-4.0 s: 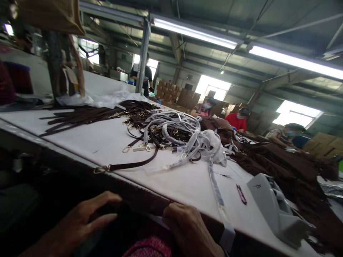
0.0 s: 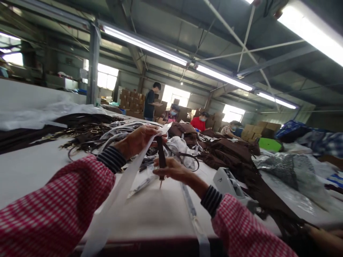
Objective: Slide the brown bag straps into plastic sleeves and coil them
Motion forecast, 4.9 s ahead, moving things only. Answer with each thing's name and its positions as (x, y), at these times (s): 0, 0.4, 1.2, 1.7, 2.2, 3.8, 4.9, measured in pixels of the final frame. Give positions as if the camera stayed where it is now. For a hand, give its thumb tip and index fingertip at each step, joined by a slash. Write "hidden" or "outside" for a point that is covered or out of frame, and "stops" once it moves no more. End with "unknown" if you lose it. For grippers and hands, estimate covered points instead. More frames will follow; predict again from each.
brown bag strap with gold clasps: (161, 156) (175, 175) (149, 210) (155, 190) (156, 199) outside (147, 203)
long clear plastic sleeve: (118, 185) (123, 198) (125, 244) outside (134, 256) hidden (115, 249)
right hand: (154, 171)/(153, 169) (170, 160)/(161, 170) (127, 234)/(136, 241) (161, 171)/(147, 186) (165, 181)/(148, 193) (142, 202)/(128, 209) (159, 180)/(157, 181)

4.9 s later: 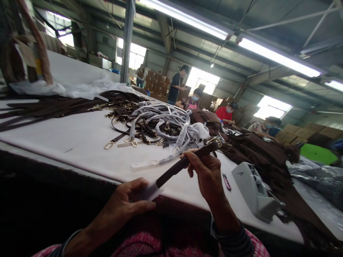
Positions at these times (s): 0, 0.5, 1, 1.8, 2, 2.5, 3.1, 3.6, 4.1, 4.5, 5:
brown bag strap with gold clasps: (174, 170) (176, 175) (174, 186) (186, 202) (203, 188) (201, 191) (193, 183) (191, 181) (192, 191) (193, 175) (186, 152)
long clear plastic sleeve: (148, 193) (155, 196) (154, 196) (153, 216) (154, 213) (155, 212) (154, 204) (161, 203) (167, 195) (160, 195) (148, 184)
left hand: (156, 199)/(153, 197) (166, 204)/(162, 202) (164, 207)/(159, 203) (155, 237)/(159, 224) (158, 231)/(153, 226) (164, 237)/(157, 230) (170, 219)/(169, 221) (175, 221)/(161, 223) (182, 209)/(173, 211) (171, 203)/(164, 209) (179, 166)/(169, 177)
right hand: (188, 154)/(186, 155) (183, 164)/(180, 166) (180, 178)/(175, 174) (187, 215)/(183, 209) (188, 223)/(182, 215) (183, 222)/(178, 214) (180, 181)/(178, 182) (178, 176)/(178, 175) (171, 187)/(170, 189) (186, 170)/(183, 170) (195, 147)/(188, 147)

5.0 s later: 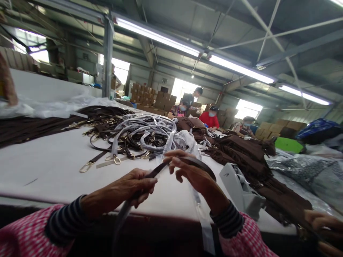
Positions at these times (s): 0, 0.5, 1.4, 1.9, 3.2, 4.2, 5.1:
brown bag strap with gold clasps: (166, 163) (166, 138) (169, 111) (173, 101) (184, 38) outside (190, 96)
long clear plastic sleeve: (128, 206) (130, 183) (126, 160) (128, 157) (160, 115) (178, 98) hidden
left hand: (160, 179)/(151, 192) (154, 150)/(151, 158) (158, 113)/(151, 121) (166, 103)/(159, 110) (200, 12)/(195, 23) unknown
right hand: (173, 157)/(168, 158) (175, 117)/(177, 124) (183, 93)/(182, 100) (198, 76)/(200, 86) outside unknown

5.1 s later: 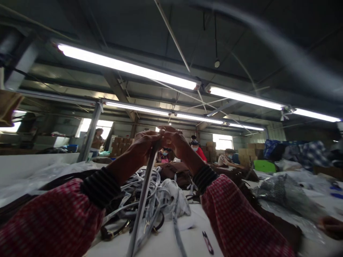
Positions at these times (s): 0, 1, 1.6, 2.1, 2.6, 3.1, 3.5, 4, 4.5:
brown bag strap with gold clasps: (150, 164) (158, 191) (170, 208) (166, 220) (161, 235) (139, 221) (158, 204) (206, 215) (236, 254)
long clear plastic sleeve: hidden (156, 205) (167, 215) (165, 224) (160, 240) (139, 221) (158, 204) (206, 215) (236, 254)
right hand: (160, 130)/(160, 131) (160, 168)/(154, 174) (160, 169)/(165, 180) (157, 178)/(163, 191) (151, 193)/(157, 208) (140, 219)/(152, 232) (178, 234)/(183, 243) unknown

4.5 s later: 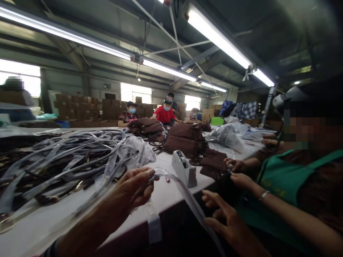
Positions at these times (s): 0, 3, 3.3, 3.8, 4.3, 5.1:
brown bag strap with gold clasps: (182, 190) (154, 170) (137, 164) (163, 178) (148, 164) (153, 163)
long clear plastic sleeve: (182, 190) (154, 170) (137, 164) (163, 178) (148, 164) (153, 163)
left hand: (157, 170)/(154, 183) (149, 166)/(150, 181) (134, 151)/(143, 153) (160, 184)/(151, 190) (147, 156)/(147, 167) (151, 168)/(145, 178)
right hand: (200, 214)/(198, 191) (160, 167)/(159, 172) (132, 186)/(130, 196) (168, 176)/(173, 170) (152, 172)/(151, 172) (157, 156)/(163, 157)

